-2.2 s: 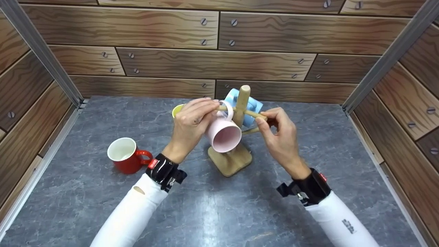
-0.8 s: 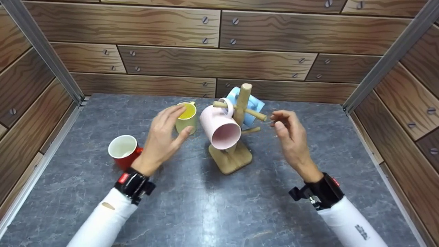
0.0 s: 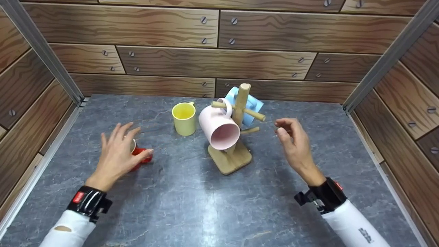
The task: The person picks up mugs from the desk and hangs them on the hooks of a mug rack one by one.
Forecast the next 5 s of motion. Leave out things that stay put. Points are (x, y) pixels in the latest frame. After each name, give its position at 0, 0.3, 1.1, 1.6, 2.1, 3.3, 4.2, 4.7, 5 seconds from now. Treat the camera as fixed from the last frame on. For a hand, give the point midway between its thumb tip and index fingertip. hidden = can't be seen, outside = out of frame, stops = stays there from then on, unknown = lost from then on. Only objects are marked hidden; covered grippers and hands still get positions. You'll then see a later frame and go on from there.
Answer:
red mug: (138, 155) (138, 155) (131, 154) (136, 156) (160, 159) (207, 174) (218, 167) (220, 164) (222, 162)
left hand: (155, 143) (146, 149) (144, 150) (147, 151) (167, 154) (210, 166) (217, 157) (219, 153) (219, 151)
right hand: (283, 129) (281, 131) (281, 133) (281, 132) (276, 138) (234, 167) (240, 160) (240, 156) (241, 152)

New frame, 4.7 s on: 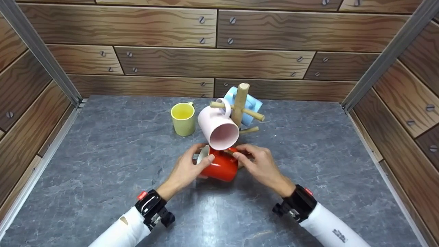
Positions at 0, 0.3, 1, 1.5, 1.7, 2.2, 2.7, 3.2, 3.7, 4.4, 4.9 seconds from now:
red mug: (219, 164) (221, 162) (223, 160) (225, 161) (226, 160) (214, 150) stops
left hand: (218, 153) (218, 151) (219, 150) (219, 151) (213, 149) (192, 128) (214, 110) (220, 107) (218, 103) (220, 95) (215, 95)
right hand: (240, 156) (240, 152) (242, 148) (244, 148) (247, 147) (265, 138) (262, 131) (260, 131) (259, 135) (257, 142) (260, 141)

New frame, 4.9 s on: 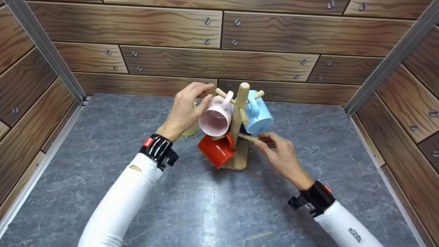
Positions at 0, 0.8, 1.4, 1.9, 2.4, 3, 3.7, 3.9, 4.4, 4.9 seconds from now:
yellow mug: (191, 128) (191, 128) (191, 128) (195, 115) (194, 118) (184, 120) (182, 128) (184, 134) (188, 155) (212, 166)
left hand: (219, 95) (198, 116) (201, 112) (198, 113) (197, 117) (184, 116) (175, 119) (179, 124) (186, 141) (210, 152)
right hand: (263, 142) (276, 148) (277, 149) (279, 149) (277, 150) (279, 149) (280, 149) (280, 149) (264, 154) (248, 154)

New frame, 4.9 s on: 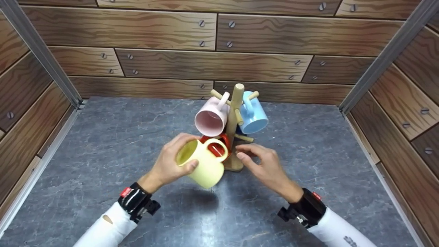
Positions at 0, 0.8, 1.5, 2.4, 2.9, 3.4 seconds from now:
yellow mug: (202, 163) (217, 162) (225, 148) (228, 141) (230, 140) (233, 138)
left hand: (207, 153) (224, 154) (228, 140) (231, 133) stops
right hand: (244, 154) (247, 151) (254, 137) (256, 129) (257, 127) (260, 129)

